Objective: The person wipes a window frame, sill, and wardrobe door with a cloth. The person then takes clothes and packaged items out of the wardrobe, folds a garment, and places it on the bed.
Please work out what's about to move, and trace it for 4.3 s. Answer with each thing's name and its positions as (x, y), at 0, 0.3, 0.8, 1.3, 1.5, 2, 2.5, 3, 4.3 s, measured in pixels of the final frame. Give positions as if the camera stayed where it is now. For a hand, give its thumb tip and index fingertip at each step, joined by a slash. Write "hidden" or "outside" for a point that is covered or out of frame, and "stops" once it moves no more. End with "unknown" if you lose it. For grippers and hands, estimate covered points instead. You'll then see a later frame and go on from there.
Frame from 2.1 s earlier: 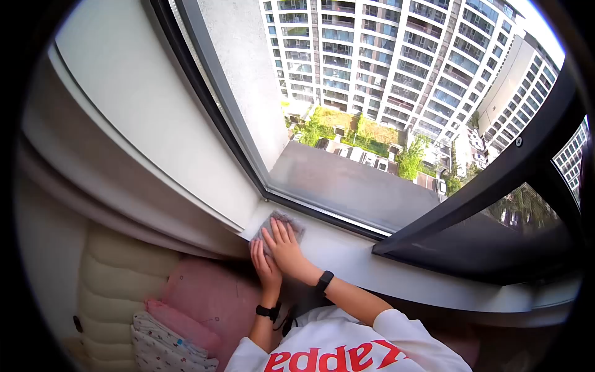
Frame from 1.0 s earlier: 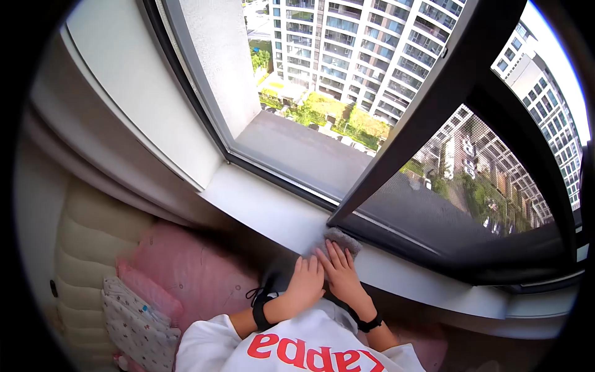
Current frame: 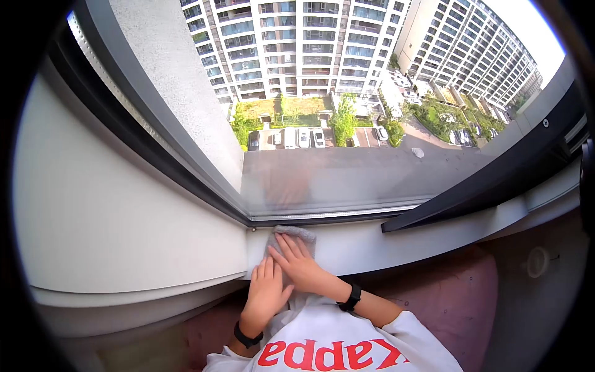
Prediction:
gray cleaning cloth: (290, 246) (274, 247) (336, 247) (346, 245) (314, 248) (285, 263) (292, 263) (292, 259) (361, 257)
left hand: (291, 286)/(278, 261) (283, 281)/(266, 255) (343, 274)/(339, 242) (343, 267)/(345, 241) (309, 272)/(308, 246) (285, 283)/(277, 259) (283, 275)/(279, 253) (295, 285)/(285, 257) (360, 282)/(362, 251)
right hand: (286, 278)/(272, 247) (277, 276)/(259, 246) (330, 270)/(341, 236) (334, 263)/(349, 236) (302, 266)/(317, 238) (290, 276)/(288, 253) (290, 262)/(288, 245) (294, 256)/(296, 239) (367, 262)/(375, 249)

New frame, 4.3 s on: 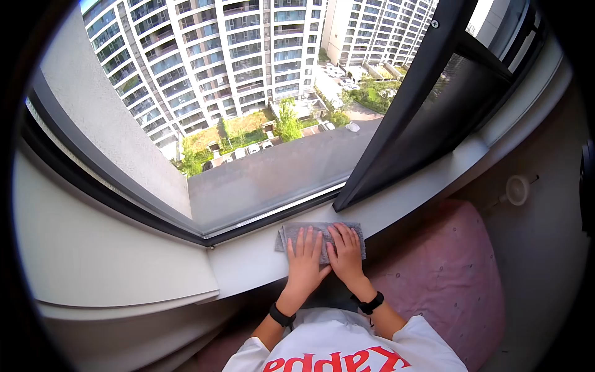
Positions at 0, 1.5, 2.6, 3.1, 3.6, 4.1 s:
gray cleaning cloth: (321, 242) (322, 235) (306, 251) (271, 265) (333, 233) (367, 219)
left hand: (330, 267)/(319, 236) (322, 259)/(315, 229) (305, 272)/(305, 248) (277, 293)/(266, 265) (332, 258)/(333, 232) (366, 235)/(365, 217)
right hand: (328, 245)/(331, 229) (325, 254)/(322, 228) (306, 269)/(310, 247) (278, 289)/(268, 264) (340, 243)/(339, 231) (375, 224)/(373, 217)

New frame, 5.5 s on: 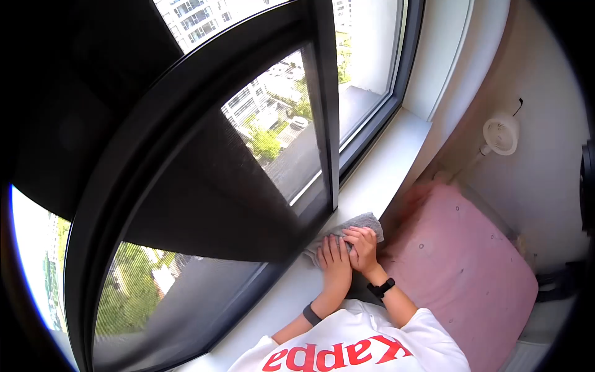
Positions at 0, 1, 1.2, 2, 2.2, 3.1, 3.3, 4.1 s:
gray cleaning cloth: (345, 238) (344, 245) (349, 245) (345, 255) (356, 260) (428, 229) (443, 213) (525, 106)
left hand: (347, 258)/(340, 240) (352, 264)/(341, 245) (357, 264)/(345, 244) (361, 257)/(345, 243) (369, 263)/(353, 250) (433, 224)/(423, 223) (445, 217)/(436, 221) (521, 87)/(514, 90)
right hand: (352, 246)/(347, 239) (357, 251)/(348, 242) (360, 251)/(353, 241) (380, 258)/(359, 242) (380, 251)/(362, 245) (438, 213)/(430, 206) (453, 209)/(448, 203) (525, 107)/(517, 91)

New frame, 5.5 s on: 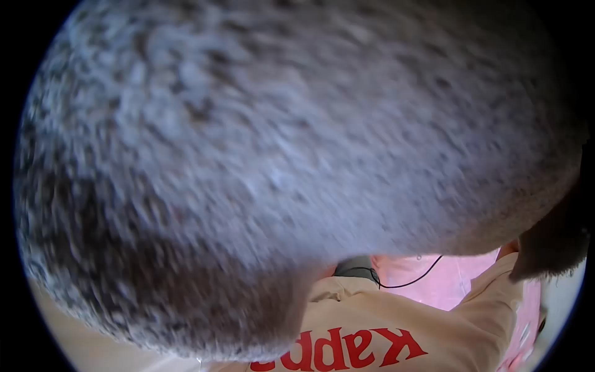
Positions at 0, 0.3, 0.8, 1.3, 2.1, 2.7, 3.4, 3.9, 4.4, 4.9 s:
gray cleaning cloth: (297, 158) (453, 83) (512, 115) (528, 100) hidden hidden hidden hidden hidden hidden
left hand: (134, 269)/(99, 239) (311, 169)/(290, 152) (436, 114)/(428, 106) (489, 91)/(483, 89) (552, 95)/(549, 95) unknown
right hand: (527, 137)/(522, 128) (556, 212)/(555, 209) (552, 282)/(551, 282) (562, 249)/(562, 251) unknown

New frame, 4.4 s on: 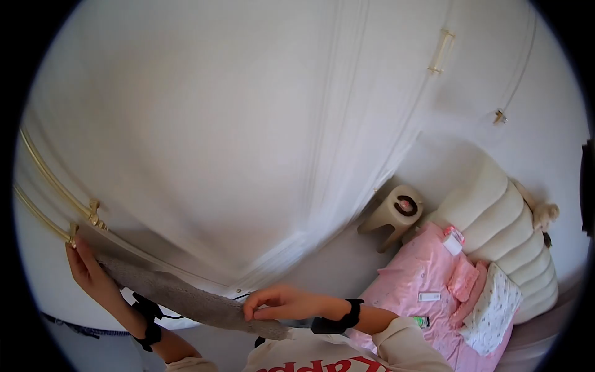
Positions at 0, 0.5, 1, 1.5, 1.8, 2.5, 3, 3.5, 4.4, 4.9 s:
gray cleaning cloth: (191, 300) outside outside (202, 343) (216, 319) (211, 318) (230, 321) (250, 316) (260, 307) (252, 296)
white wardrobe door with gold handle: (84, 284) hidden outside (97, 342) stops
white wardrobe door with gold handle: (195, 139) (195, 139) (195, 139) (195, 139) (195, 139) (289, 209) (367, 227) (373, 225) (403, 204) (409, 194)
right hand: (255, 315)/(246, 317) (230, 338)/(227, 346) outside (196, 331)/(193, 331) (200, 307)/(195, 305) (242, 302)/(242, 294) (286, 325)/(289, 318) (301, 328)/(309, 320) (361, 305)/(362, 301) (364, 294)/(383, 289)

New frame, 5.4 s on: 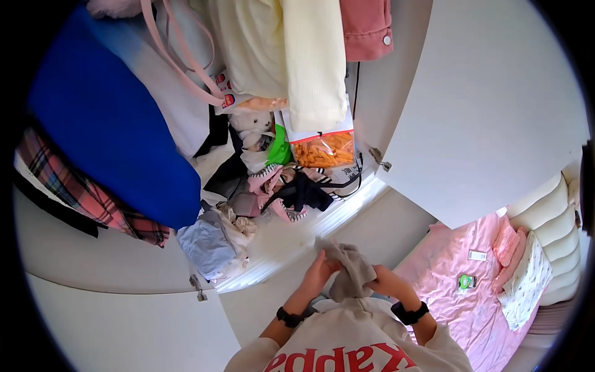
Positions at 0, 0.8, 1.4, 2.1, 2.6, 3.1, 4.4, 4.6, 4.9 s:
gray cleaning cloth: (347, 269) (315, 262) (364, 246) (471, 151) (481, 170) (491, 200) (474, 222) (460, 219) (450, 218)
white wardrobe door with gold handle: (483, 116) (483, 116) (483, 116) (483, 116) (483, 116) (483, 116) (450, 143) (449, 154) (445, 152)
left hand: (322, 252)/(339, 247) (289, 264)/(294, 259) (345, 258)/(348, 239) (465, 160)/(460, 149) (480, 181)/(480, 167) (485, 216)/(487, 207) (480, 225)/(481, 221) (476, 225)/(477, 221) (479, 219)/(476, 216)
right hand: (364, 286)/(360, 272) (325, 265)/(329, 260) (387, 220)/(387, 196) (481, 166)/(490, 148) (487, 183)/(500, 169) (501, 210)/(509, 200) (476, 226)/(477, 220) (462, 220)/(463, 216) (451, 237)/(449, 237)

